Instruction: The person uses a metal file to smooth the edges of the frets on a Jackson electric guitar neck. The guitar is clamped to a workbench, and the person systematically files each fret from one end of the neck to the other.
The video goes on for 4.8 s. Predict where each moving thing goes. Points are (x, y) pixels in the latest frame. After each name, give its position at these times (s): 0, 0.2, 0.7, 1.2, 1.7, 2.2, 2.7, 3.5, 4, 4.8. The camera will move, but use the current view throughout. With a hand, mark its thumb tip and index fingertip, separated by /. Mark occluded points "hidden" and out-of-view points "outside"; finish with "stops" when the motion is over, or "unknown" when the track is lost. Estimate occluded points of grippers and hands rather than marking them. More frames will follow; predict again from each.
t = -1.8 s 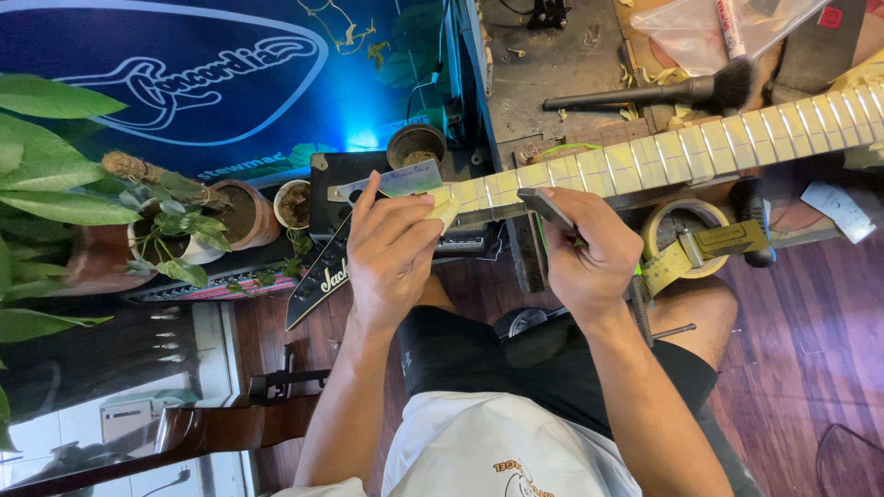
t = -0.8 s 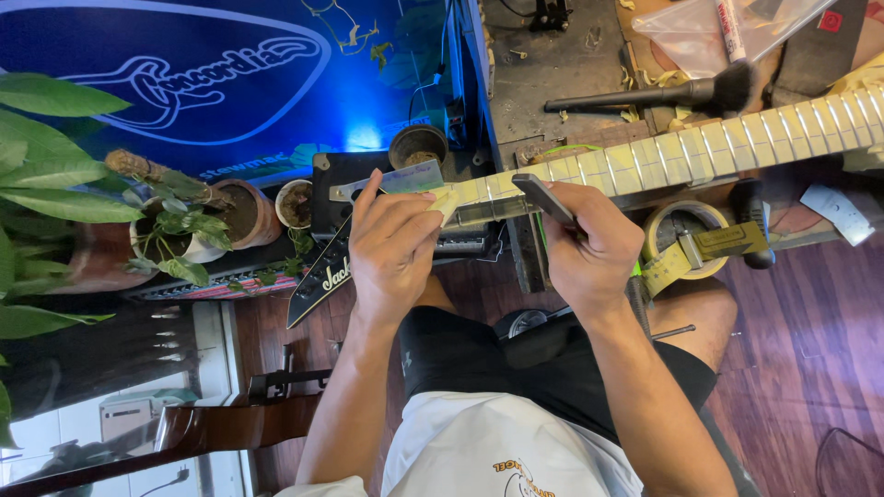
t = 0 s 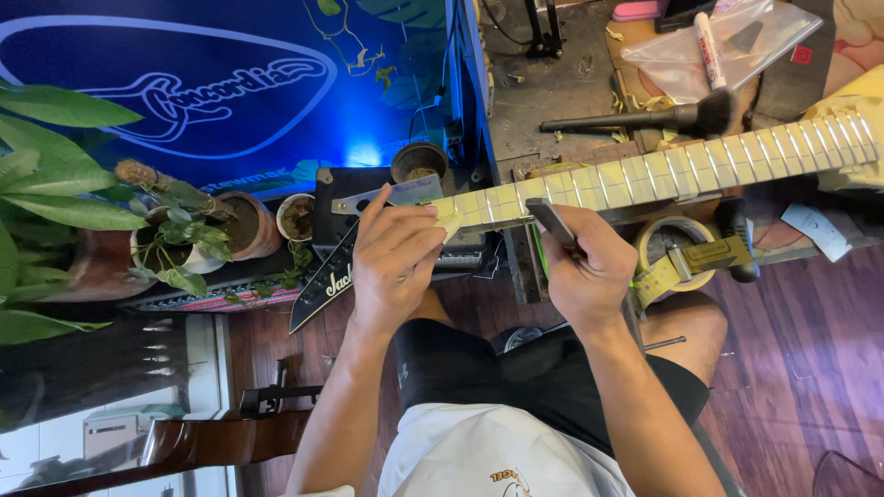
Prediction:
metal fret file: (552, 224) (553, 229) (555, 233) (554, 236) (556, 236) (558, 236) (559, 237) (774, 311) (780, 354) (755, 357)
flat metal fret rocker: (492, 225) (493, 227) (494, 225) (495, 226) (496, 225) (495, 226) (496, 226) (657, 275) (636, 329) (594, 354)
left hand: (446, 231)/(443, 242) (447, 233)/(444, 244) (448, 231)/(447, 244) (449, 233)/(447, 248) (448, 232)/(447, 247) (449, 231)/(446, 248) (449, 231)/(446, 248) (440, 225)/(430, 236) (455, 239)/(462, 236) (458, 249)/(479, 217)
right hand: (551, 217)/(537, 222) (550, 218)/(539, 221) (544, 216)/(539, 218) (545, 216)/(539, 215) (546, 217)/(539, 215) (547, 218)/(540, 213) (547, 218)/(541, 215) (690, 289)/(715, 278) (677, 336)/(702, 325) (637, 354)/(658, 344)

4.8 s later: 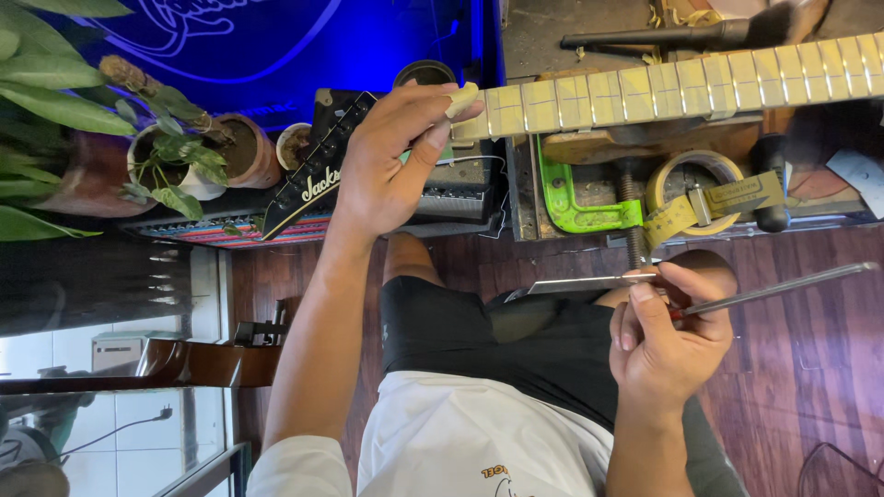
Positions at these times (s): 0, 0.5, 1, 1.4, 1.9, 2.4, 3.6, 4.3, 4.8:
metal fret file: (776, 290) (639, 207) (514, 180) (502, 152) (511, 171) (498, 92) (711, 118) (627, 95) (607, 110)
flat metal fret rocker: (591, 283) (492, 248) (460, 196) (461, 183) (454, 184) (456, 181) (445, 150) (484, 127) (496, 119)
left hand: (444, 129)/(473, 98) (457, 236)/(457, 236) (437, 178)/(420, 186) (434, 170)/(422, 184) (439, 161)/(409, 177) (434, 155)/(418, 178) (431, 154)/(431, 160) (431, 128)/(430, 115) (445, 124)/(436, 132)
right hand: (639, 286)/(665, 274) (546, 255)/(570, 208) (515, 258)/(533, 198) (494, 251)/(511, 174) (511, 250)/(529, 193) (496, 233)/(508, 151) (589, 200)/(609, 169) (543, 140)/(547, 128) (552, 119)/(565, 97)

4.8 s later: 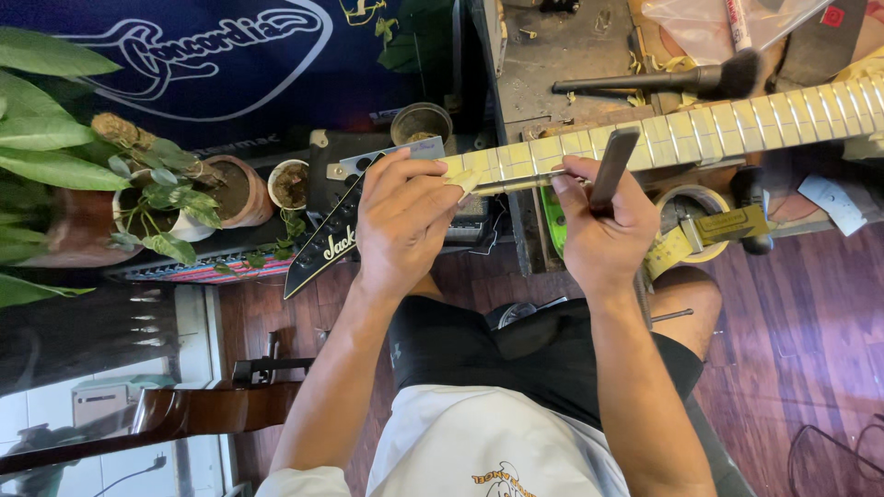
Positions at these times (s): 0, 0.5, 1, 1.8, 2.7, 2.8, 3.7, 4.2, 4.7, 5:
metal fret file: (612, 170) (587, 203) (585, 224) (584, 226) (579, 223) (579, 223) (586, 232) (590, 226) (586, 216) (582, 222)
right hand: (560, 176)/(572, 159) (556, 172)/(561, 167) (560, 176)/(560, 173) (563, 175)/(557, 171) (562, 173)/(558, 169) (561, 173)/(559, 168) (564, 172)/(558, 172) (567, 170)/(559, 167) stops

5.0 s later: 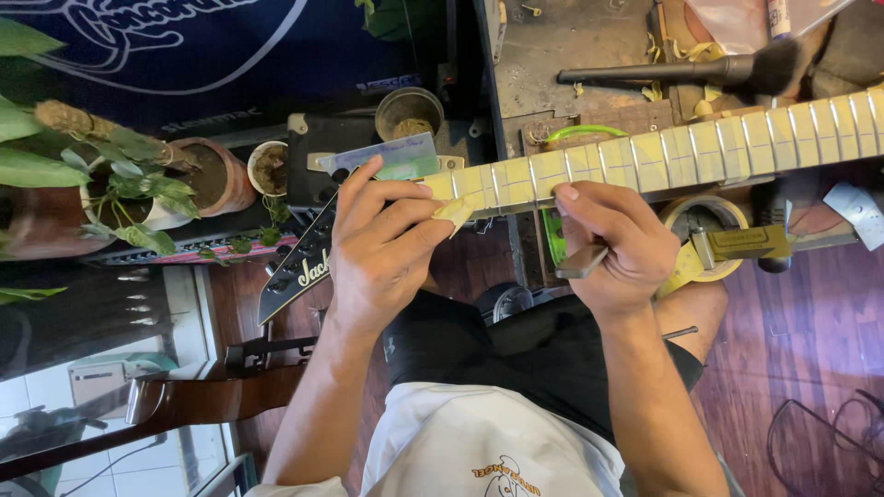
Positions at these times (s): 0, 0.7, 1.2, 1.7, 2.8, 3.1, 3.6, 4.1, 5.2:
metal fret file: (581, 260) (579, 248) (584, 228) (582, 227) (561, 199) (542, 178) (542, 184) (530, 172) (523, 164)
flat metal fret rocker: (511, 208) (508, 204) (506, 201) (506, 200) (497, 188) (492, 182) (490, 182) (488, 177) (482, 168)
left hand: (451, 212)/(447, 233) (448, 207)/(447, 229) (446, 203)/(446, 221) (447, 201)/(444, 220) (445, 197)/(447, 208) (446, 193)/(444, 200) (442, 192)/(447, 200) (443, 186)/(449, 191) (430, 178)/(444, 188)
right hand: (566, 193)/(559, 191) (562, 192)/(558, 192) (565, 186)/(559, 184) (569, 186)/(559, 187) (570, 182)/(559, 180) (564, 164)/(553, 167) (559, 169)/(551, 171) (566, 162)/(553, 163) (556, 154)/(546, 163)

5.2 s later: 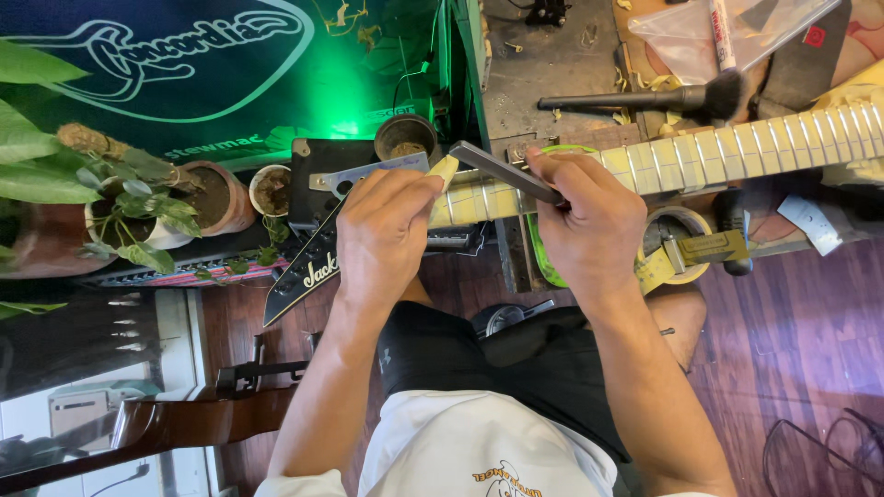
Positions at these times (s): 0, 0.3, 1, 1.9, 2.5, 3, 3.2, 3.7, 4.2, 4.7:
metal fret file: (508, 173) (500, 179) (500, 165) (497, 166) (501, 171) (498, 170) (514, 222) (526, 248) (525, 261) (529, 265)
flat metal fret rocker: (472, 175) (496, 170) (479, 170) (472, 171) (473, 173) (471, 174) (491, 194) (492, 211) stops
left hand: (427, 184)/(440, 193) (428, 189)/(440, 201) (427, 185)/(442, 188) (427, 183)/(440, 188) (428, 183)/(438, 192) (428, 185)/(437, 197) (435, 204)/(439, 214) (436, 215)/(438, 227) stops
right hand: (537, 164)/(529, 171) (544, 167)/(535, 166) (544, 164)/(529, 166) (544, 163)/(526, 157) (548, 166)/(528, 158) (543, 165)/(525, 167) (555, 193)/(533, 193) (548, 196)/(524, 194) (552, 199)/(527, 198) (562, 199)/(530, 196)

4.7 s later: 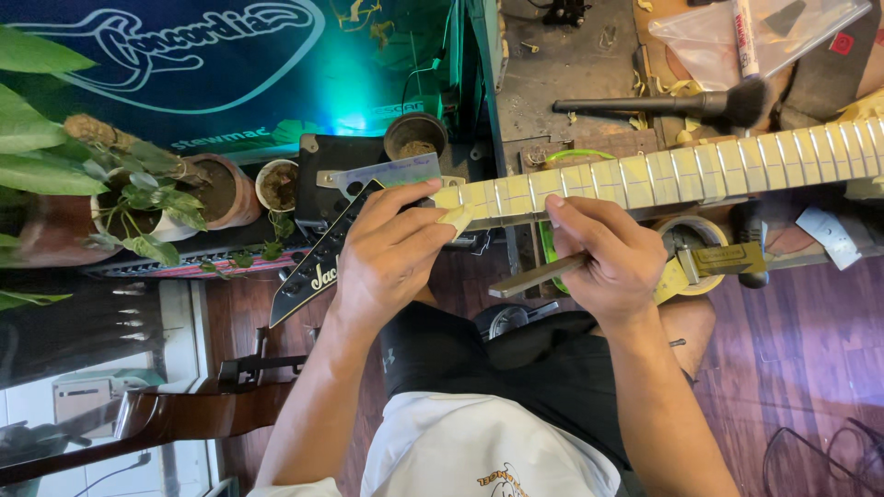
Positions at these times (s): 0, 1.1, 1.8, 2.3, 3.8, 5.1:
metal fret file: (540, 275) (556, 274) (562, 271) (565, 272) (585, 254) (554, 183)
flat metal fret rocker: (507, 218) (508, 220) (508, 222) (510, 223) (514, 220) (547, 168)
left hand: (449, 220)/(451, 237) (452, 225)/(457, 237) (450, 229)/(457, 240) (451, 230)/(460, 240) (452, 225)/(457, 237) (472, 191)/(493, 185)
right hand: (577, 208)/(543, 204) (567, 213)/(547, 206) (563, 214)/(552, 207) (561, 215)/(553, 207) (568, 204)/(556, 198) (593, 169)/(579, 164)

